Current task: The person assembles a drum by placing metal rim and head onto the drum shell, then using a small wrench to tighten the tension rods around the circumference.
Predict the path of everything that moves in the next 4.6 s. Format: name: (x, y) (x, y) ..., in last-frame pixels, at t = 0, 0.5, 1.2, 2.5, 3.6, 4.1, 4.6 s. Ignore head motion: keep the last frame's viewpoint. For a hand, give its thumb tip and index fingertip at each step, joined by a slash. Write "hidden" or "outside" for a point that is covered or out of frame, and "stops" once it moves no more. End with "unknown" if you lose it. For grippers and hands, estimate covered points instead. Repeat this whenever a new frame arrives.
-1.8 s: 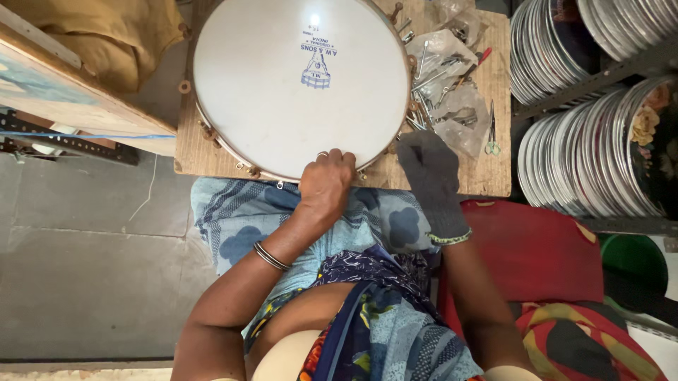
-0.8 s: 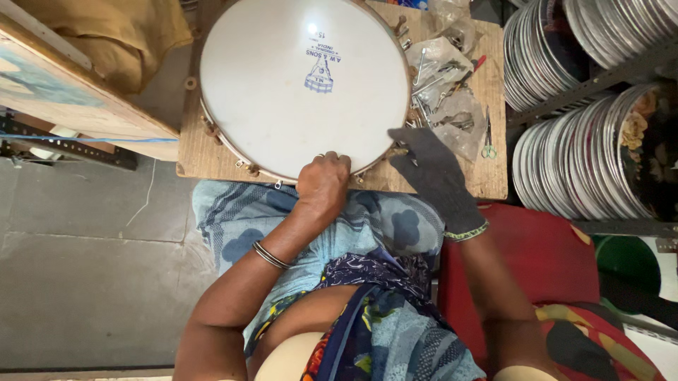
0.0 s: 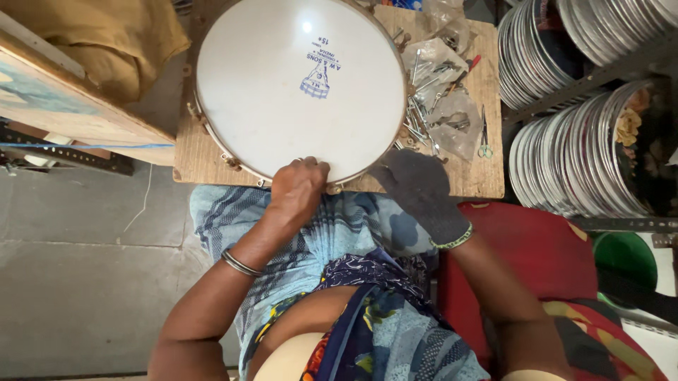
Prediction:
white-headed drum with metal rim: (301, 87) (312, 87) (320, 79) (324, 81) (311, 81) (305, 83) (301, 85)
brass-colored tension rod: hidden hidden hidden hidden hidden (399, 161) (383, 162)
left hand: (318, 180)/(320, 177) (320, 175)/(326, 163) (372, 175)/(375, 170) (350, 179)/(356, 169) (326, 181)/(336, 169) (323, 176)/(331, 168) (320, 177)/(324, 175)
right hand: (371, 169)/(384, 169) (380, 174)/(384, 164) (434, 165)/(429, 164) (434, 127)/(432, 126) (461, 119)/(459, 124) (421, 171)/(418, 158) (395, 170)/(396, 155)

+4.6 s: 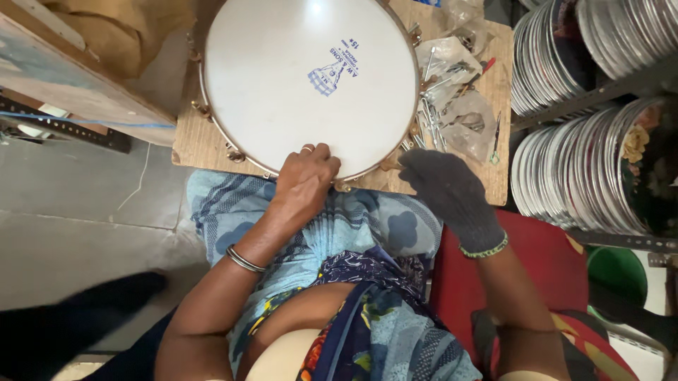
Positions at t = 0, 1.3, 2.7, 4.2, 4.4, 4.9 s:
white-headed drum with metal rim: (310, 79) (308, 80) (335, 83) (345, 87) stops
brass-colored tension rod: (390, 165) (385, 166) (366, 195) stops
left hand: (324, 176)/(328, 174) (325, 175)/(329, 174) (296, 170)/(307, 165) (368, 194)/(371, 158) stops
right hand: (401, 175)/(404, 159) (392, 175)/(390, 160) (477, 159)/(477, 143) (417, 123)/(418, 124) (421, 137)/(423, 128) (442, 100)/(443, 95)

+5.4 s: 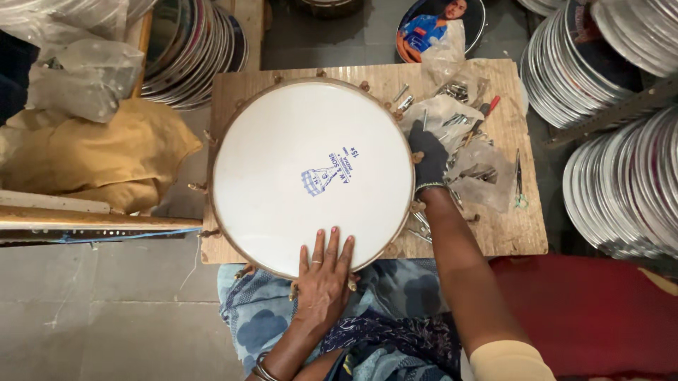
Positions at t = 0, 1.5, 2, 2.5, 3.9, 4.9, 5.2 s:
white-headed drum with metal rim: (312, 178) (285, 186) stops
left hand: (351, 274)/(349, 237) (339, 274)/(336, 235) (335, 267)/(336, 234) stops
right hand: (409, 139)/(416, 132) (385, 256)/(388, 247) (374, 257)/(385, 250) (373, 260)/(375, 241) (378, 257)/(386, 246) (378, 262)/(385, 253) (374, 258)/(384, 252)

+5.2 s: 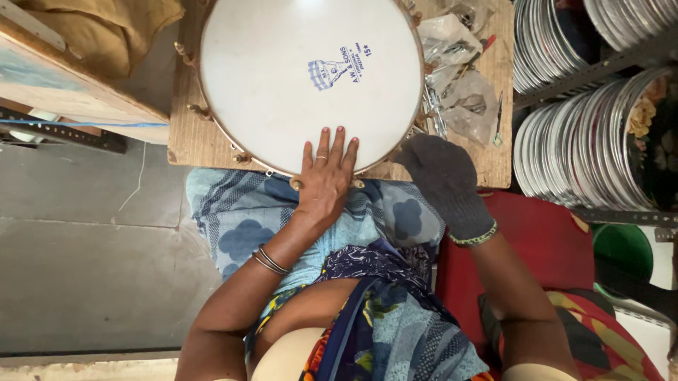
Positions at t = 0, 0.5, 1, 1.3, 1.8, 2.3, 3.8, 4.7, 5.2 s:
left hand: (343, 172)/(352, 138) (342, 171)/(353, 139) (340, 171)/(353, 139) (340, 171)/(353, 139) (346, 202)/(353, 162) (336, 192)/(343, 185) (337, 182)/(345, 176) stops
right hand: (398, 158)/(408, 154) (395, 160)/(397, 147) (398, 160)/(405, 148) (387, 155)/(405, 160) (359, 203)/(357, 181) (359, 195)/(353, 173) (351, 194)/(346, 182) (349, 197)/(343, 179) (343, 204)/(349, 172)

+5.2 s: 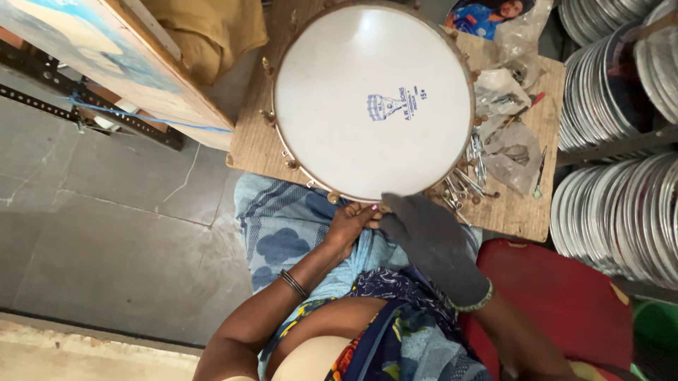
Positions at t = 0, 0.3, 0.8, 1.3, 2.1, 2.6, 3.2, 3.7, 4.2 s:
white-headed drum with metal rim: (372, 104) (373, 102) (373, 104) (372, 102) (373, 103) (373, 105) (382, 103) (381, 105) (390, 107)
left hand: (376, 208)/(381, 207) (374, 209)/(379, 206) (374, 208)/(379, 205) (373, 208)/(378, 205) (373, 210)/(377, 208) (372, 210)/(376, 209) (368, 207)/(373, 208) (370, 212)/(375, 210) (353, 210)/(357, 210)
right hand: (384, 226)/(393, 197) (393, 218)/(389, 202) (389, 218)/(387, 196) (385, 216)/(389, 209) (385, 222)/(383, 206) (380, 225)/(384, 200) (387, 220)/(392, 193) (502, 179)/(511, 165) (488, 136)/(477, 139)

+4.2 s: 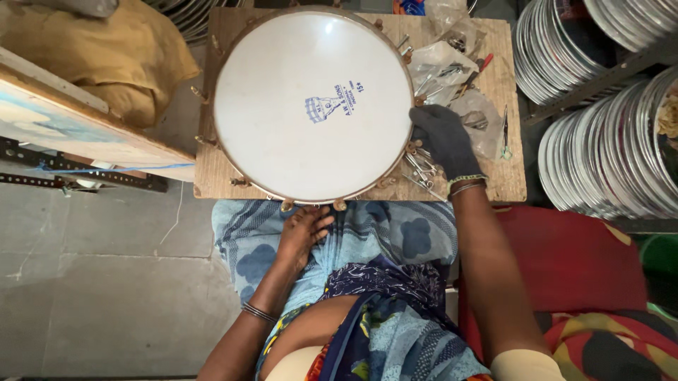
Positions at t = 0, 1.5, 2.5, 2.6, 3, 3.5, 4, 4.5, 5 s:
white-headed drum with metal rim: (312, 106) (294, 108) (275, 106) (274, 107) (280, 107) (276, 107) (271, 108) (269, 100) (278, 105)
left hand: (312, 212)/(318, 211) (250, 207)/(267, 200) (205, 173)/(223, 161) (197, 175)/(213, 161) (221, 196)/(237, 187) (267, 209)/(279, 210) (231, 201)/(242, 202) (229, 217)/(240, 226) (340, 190)/(326, 153)
right hand: (416, 112)/(410, 116) (335, 218)/(333, 220) (444, 164)/(439, 163) (457, 161)/(450, 160) (471, 157)/(466, 156) (425, 136)/(425, 133) (411, 134)/(412, 138) (449, 107)/(451, 100) (431, 94)/(432, 80)

